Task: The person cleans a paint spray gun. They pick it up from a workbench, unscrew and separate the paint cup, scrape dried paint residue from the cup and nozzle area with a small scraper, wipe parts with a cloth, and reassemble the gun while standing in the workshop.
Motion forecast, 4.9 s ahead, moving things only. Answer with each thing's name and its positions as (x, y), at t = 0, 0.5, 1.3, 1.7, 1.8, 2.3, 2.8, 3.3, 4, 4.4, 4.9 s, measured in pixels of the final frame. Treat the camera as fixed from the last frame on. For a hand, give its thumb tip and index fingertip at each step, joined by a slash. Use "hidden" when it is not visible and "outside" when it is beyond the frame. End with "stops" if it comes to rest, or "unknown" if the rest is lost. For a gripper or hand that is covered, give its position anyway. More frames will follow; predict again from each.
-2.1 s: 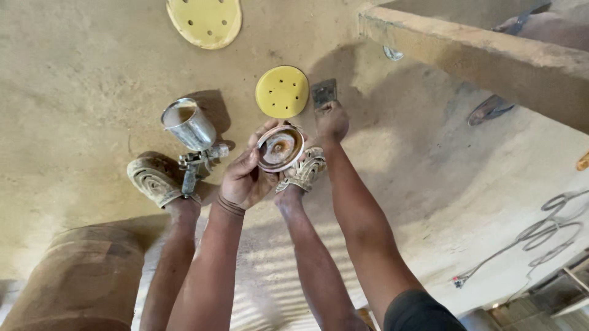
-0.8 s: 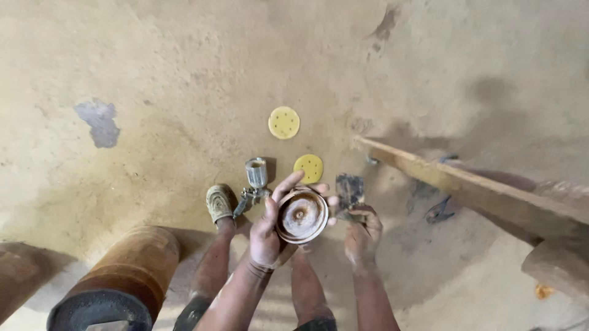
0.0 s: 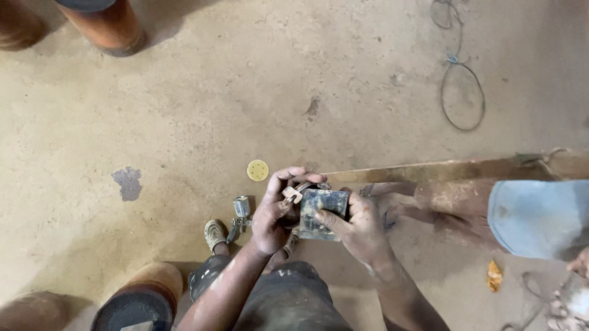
round metal paint cup lid: (294, 199) (315, 237) (298, 234) (296, 241) (295, 233) (292, 245) (301, 243) (308, 238) (304, 241) (306, 225) (301, 223)
flat paint-stained metal scraper: (323, 214) (328, 262) (319, 265) (331, 253) (310, 271) (354, 245) (340, 246) (336, 236) (321, 242) (340, 239) (328, 235)
left hand: (288, 201)/(304, 170) (299, 228)/(338, 208) (279, 216)/(320, 209) (270, 208)/(320, 204) (264, 204)/(317, 203) (244, 200)/(306, 208) (275, 205)/(318, 207) (293, 193)/(327, 206) (311, 191)/(330, 222) (297, 185)/(331, 199) (297, 193)/(327, 190)
right hand: (320, 209)/(322, 199) (326, 242)/(327, 228) (316, 240)/(321, 225) (314, 238)/(315, 223) (307, 247)/(308, 232) (345, 242)/(357, 234) (333, 231)/(345, 219) (328, 232)/(336, 226) (320, 244)/(314, 241) (334, 217)/(341, 214) (335, 214)/(337, 210)

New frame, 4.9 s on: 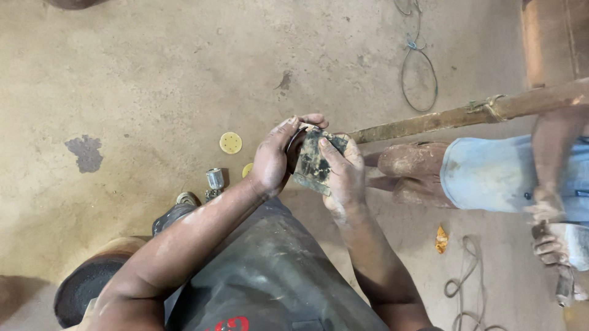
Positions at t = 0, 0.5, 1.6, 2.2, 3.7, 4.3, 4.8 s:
round metal paint cup lid: (294, 149) (294, 146) (271, 156) (275, 173) (311, 163) (332, 185) (337, 196)
flat paint-stained metal scraper: (318, 161) (320, 159) (289, 170) (282, 179) (342, 161) (357, 176) (354, 190)
left hand: (292, 119)/(318, 117) (290, 117)/(316, 120) (271, 114)/(295, 137) (281, 117)/(306, 149) (309, 130)/(342, 127) (333, 136)/(363, 152) (346, 149)/(361, 177)
right hand: (325, 140)/(326, 137) (320, 139)/(324, 136) (280, 160)/(282, 146) (280, 182)/(280, 165) (342, 154)/(356, 135) (359, 174)/(369, 154) (357, 194)/(361, 175)

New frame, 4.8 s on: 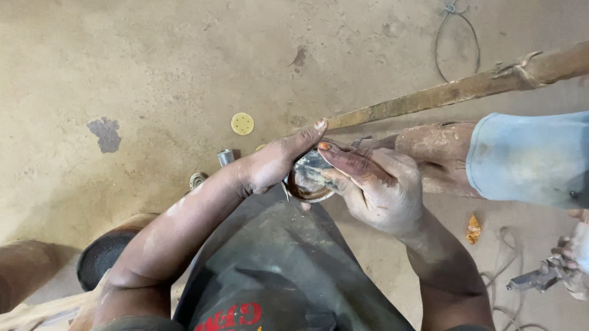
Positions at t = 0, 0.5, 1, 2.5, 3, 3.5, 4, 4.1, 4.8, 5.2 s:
round metal paint cup lid: (310, 177) (316, 175) (372, 127) (348, 166) (366, 162) (365, 188) (365, 187) (364, 192) stops
flat paint-stained metal scraper: (318, 171) (323, 179) (416, 167) (398, 205) (399, 195) (397, 202) (397, 204) (398, 203) (401, 209) (407, 217)
left hand: (317, 121)/(343, 155) (326, 121)/(353, 159) (382, 143)/(387, 114) (331, 146)/(357, 137) (352, 150)/(368, 133) (357, 170)/(380, 163) (351, 167)/(381, 169) (349, 166)/(380, 171) (362, 175)/(381, 174) (358, 175)/(379, 171)
right hand: (325, 175)/(322, 152) (334, 185)/(324, 170) (418, 175)/(434, 158) (405, 208)/(413, 194) (398, 202)/(416, 186) (394, 204)/(411, 192) (396, 206)/(408, 197) (396, 207)/(409, 195) (396, 211)/(412, 203) (403, 217)/(420, 207)

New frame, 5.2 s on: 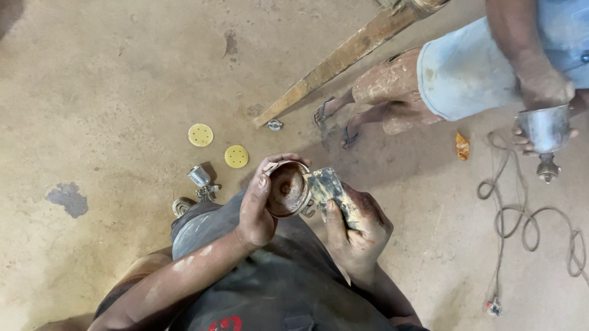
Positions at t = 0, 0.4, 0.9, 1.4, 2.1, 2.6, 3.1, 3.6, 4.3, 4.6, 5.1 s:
round metal paint cup lid: (286, 188) (288, 187) (286, 181) (266, 177) (241, 181) (243, 180) (251, 181) (257, 188) (272, 196) (277, 194) (256, 163)
flat paint-stained metal scraper: (332, 196) (331, 195) (327, 188) (334, 198) (284, 186) (288, 178) (286, 184) (291, 184) (295, 186) (301, 177) (294, 158)
left hand: (264, 176)/(295, 158) (272, 179)/(298, 157) (265, 175)/(289, 150) (276, 208)/(253, 148) (271, 236)/(230, 157) (263, 223)/(244, 151) (265, 219)/(254, 152) (253, 197)/(270, 154) (258, 158)/(300, 173) (262, 157)/(295, 158) (215, 131)/(270, 122)
right hand: (330, 197)/(341, 182) (326, 196)/(337, 182) (324, 189)/(340, 178) (333, 196)/(354, 189) (281, 186)/(294, 183) (288, 182)/(302, 179) (288, 188)/(297, 184) (295, 182)/(305, 184) (296, 188)/(301, 188) (302, 177)/(313, 169) (298, 164)/(306, 151)

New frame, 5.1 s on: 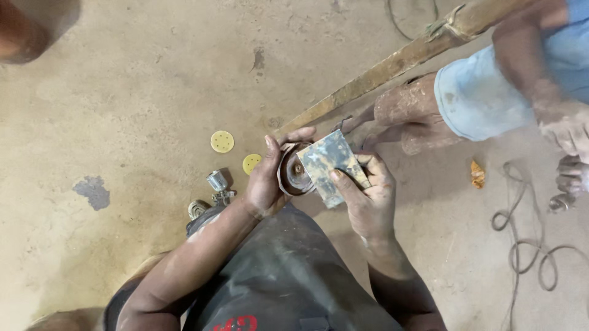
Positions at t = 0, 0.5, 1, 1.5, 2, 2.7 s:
round metal paint cup lid: (296, 169) (289, 170) (294, 178) (286, 180) (284, 169) (290, 161)
flat paint-stained metal scraper: (333, 167) (316, 170) (309, 189) (332, 187) (340, 167) (320, 177)
left hand: (264, 135)/(312, 131) (262, 140)/(305, 132) (261, 134)/(319, 151) (247, 135)/(306, 158) (279, 160)/(289, 142) (295, 162)/(298, 143)
right hand: (337, 173)/(344, 161) (318, 173)/(327, 157) (313, 190)/(312, 171) (336, 196)/(330, 179) (338, 172)/(358, 160) (315, 177)/(316, 169)

